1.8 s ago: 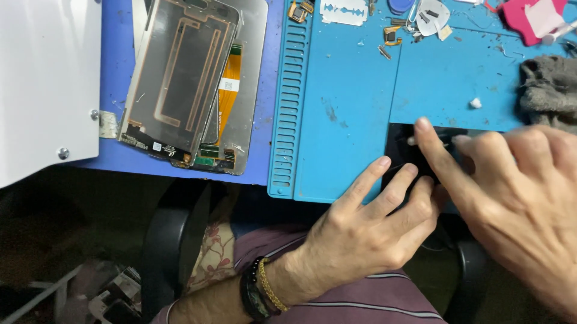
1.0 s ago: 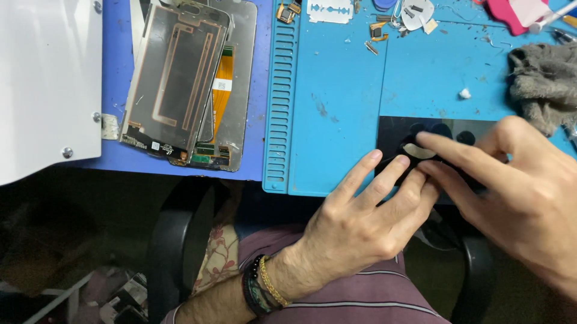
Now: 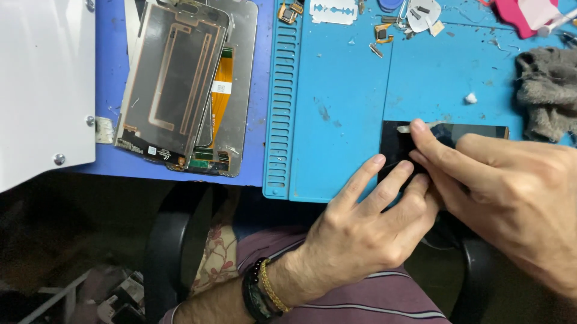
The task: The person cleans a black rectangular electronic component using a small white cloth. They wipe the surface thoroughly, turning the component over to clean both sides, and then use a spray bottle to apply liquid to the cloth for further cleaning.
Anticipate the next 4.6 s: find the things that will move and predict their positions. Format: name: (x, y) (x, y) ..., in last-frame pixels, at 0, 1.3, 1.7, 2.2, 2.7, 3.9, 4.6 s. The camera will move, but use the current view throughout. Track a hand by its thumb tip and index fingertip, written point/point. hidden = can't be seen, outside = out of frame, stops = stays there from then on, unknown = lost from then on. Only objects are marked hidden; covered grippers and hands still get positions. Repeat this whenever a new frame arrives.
black phone display panel: (444, 148) (453, 142) (452, 151) (453, 149) (450, 151) (443, 152) (460, 149)
small translucent adhesive wad: (415, 128) (426, 123) (420, 116) (423, 120) (424, 131) (426, 113) (430, 129)
left hand: (425, 206)/(437, 190) (424, 210)/(438, 191) (425, 217)/(443, 196) (425, 218)/(440, 200) (424, 215)/(438, 196) (430, 218)/(449, 190) (433, 217)/(446, 194)
right hand: (424, 149)/(408, 123) (428, 153)/(412, 118) (410, 141)/(402, 116) (415, 146)/(401, 118) (416, 155)/(399, 131) (457, 155)/(405, 114) (448, 168)/(405, 124)

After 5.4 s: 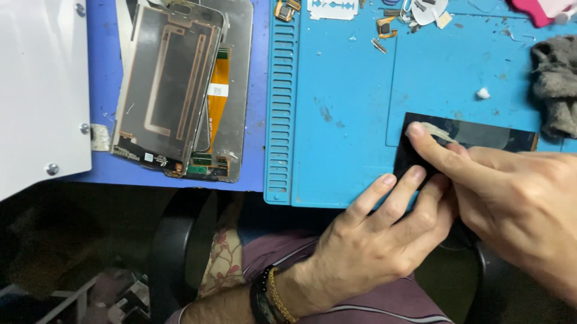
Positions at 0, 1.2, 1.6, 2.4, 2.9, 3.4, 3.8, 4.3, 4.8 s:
black phone display panel: (464, 151) (469, 148) (471, 161) (482, 180) (470, 170) (467, 166) (468, 169) (463, 166) (460, 168)
small translucent adhesive wad: (433, 131) (417, 129) (442, 145) (463, 149) (473, 168) (420, 173) (424, 166) (434, 165) (509, 138)
left hand: (436, 222)/(454, 195) (442, 221)/(453, 199) (447, 221)/(467, 198) (424, 231)/(436, 213) (422, 214)/(428, 204) (416, 222)/(429, 202) (414, 219)/(427, 202) (412, 225)/(426, 200) (415, 212)/(425, 201)
right hand: (455, 162)/(413, 131) (432, 157)/(402, 120) (492, 166)/(458, 131) (462, 152)/(485, 133) (478, 177)/(483, 160) (467, 193)/(428, 169) (439, 166)/(433, 153) (444, 180)/(421, 157) (529, 142)/(510, 136)

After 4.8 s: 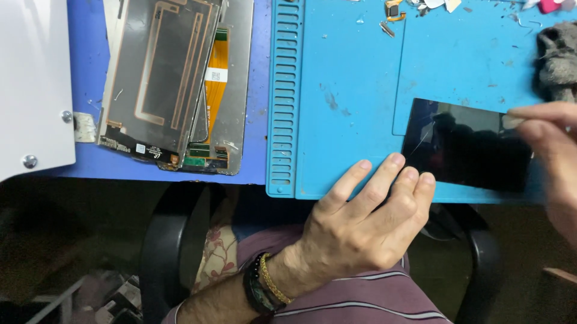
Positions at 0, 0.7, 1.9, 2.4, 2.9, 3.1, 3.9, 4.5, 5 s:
black phone display panel: (469, 146) (466, 147) (475, 148) (476, 153) (474, 151) (475, 150) (478, 147) (480, 153) (487, 157)
small translucent adhesive wad: (511, 121) (484, 114) (431, 151) (438, 159) (453, 146) (476, 153) (433, 163) (430, 177) (432, 181)
left hand: (422, 192)/(432, 181) (420, 193)/(430, 182) (423, 199)/(433, 185) (417, 210)/(430, 188) (426, 198)/(433, 188) (421, 198)/(431, 189) (408, 204)/(414, 204) (408, 191)/(419, 179) (408, 198)/(416, 194)
right hand: (532, 123)/(512, 119) (498, 110)/(485, 106) (468, 161)/(433, 152) (452, 183)/(428, 154) (472, 136)/(459, 133) (492, 156)/(479, 145) (445, 203)/(421, 165) (442, 174)/(432, 167) (454, 189)/(433, 178)

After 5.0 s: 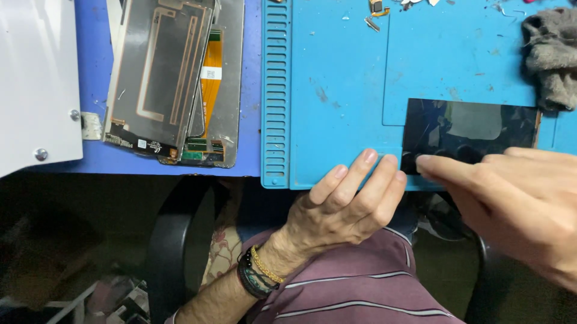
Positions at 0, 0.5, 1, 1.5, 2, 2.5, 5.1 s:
black phone display panel: (471, 140) (472, 138) (471, 139) (469, 140) (465, 144) (481, 163) (481, 163)
small translucent adhesive wad: (419, 167) (416, 161) (422, 158) (428, 155) (434, 143) hidden hidden
left hand: (397, 184)/(402, 179) (401, 178)/(405, 179) (395, 193)/(402, 176) (399, 184)/(404, 176) (401, 186)/(405, 180) (394, 202)/(417, 189) unknown
right hand: (441, 173)/(420, 163) (428, 155)/(420, 155) (424, 171)/(412, 159) (456, 160)/(431, 148) (455, 126)/(442, 130) outside (540, 249)/(551, 251)

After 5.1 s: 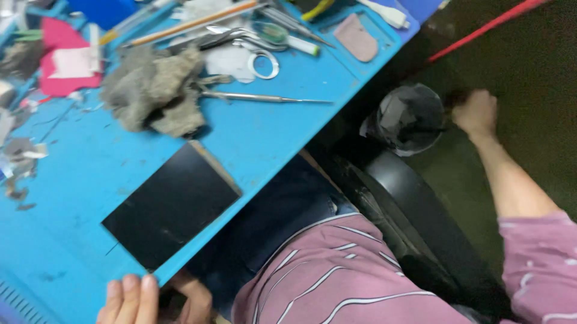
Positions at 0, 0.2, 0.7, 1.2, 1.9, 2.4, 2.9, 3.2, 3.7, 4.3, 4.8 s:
black phone display panel: (171, 207) (171, 207) (180, 179) (147, 229) (106, 232) (121, 229) (121, 231) (127, 226) (100, 248) (99, 271) (99, 271)
small white cloth: (229, 63) (229, 63) (229, 63) (229, 63) (229, 63) (229, 63) (229, 63) outside (71, 144) outside outside
right hand: (457, 113)/(466, 106) (446, 102)/(448, 94) (332, 142)/(324, 136) (322, 178)/(302, 161) (103, 198)/(79, 179) outside (176, 8)/outside outside (15, 112)/outside outside outside

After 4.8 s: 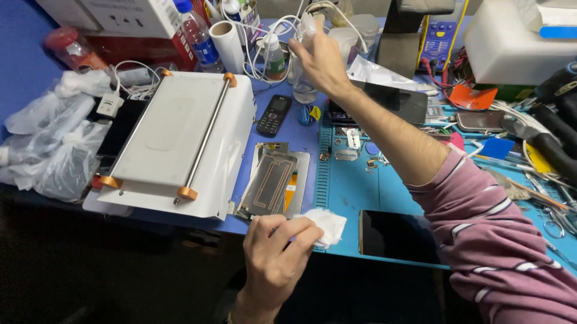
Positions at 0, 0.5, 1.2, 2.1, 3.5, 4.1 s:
black phone display panel: (401, 237) (401, 237) (401, 237) (401, 237) (417, 232) (418, 229)
small white cloth: (324, 226) (265, 208) (267, 208) (312, 217) (455, 215) (450, 211)
clear spray bottle: (305, 70) (374, 204) (363, 202) (310, 84) hidden hidden
left hand: (310, 224)/(320, 231) (265, 215)/(276, 213) (270, 214)/(275, 216) (315, 221)/(307, 226) (435, 263)/(413, 188) (430, 266)/(411, 187)
right hand: (292, 38)/(300, 33) (367, 194)/(352, 179) (362, 157)/(343, 176) (323, 102)/(334, 73) (471, 250)/(450, 237) (436, 260)/(428, 227)

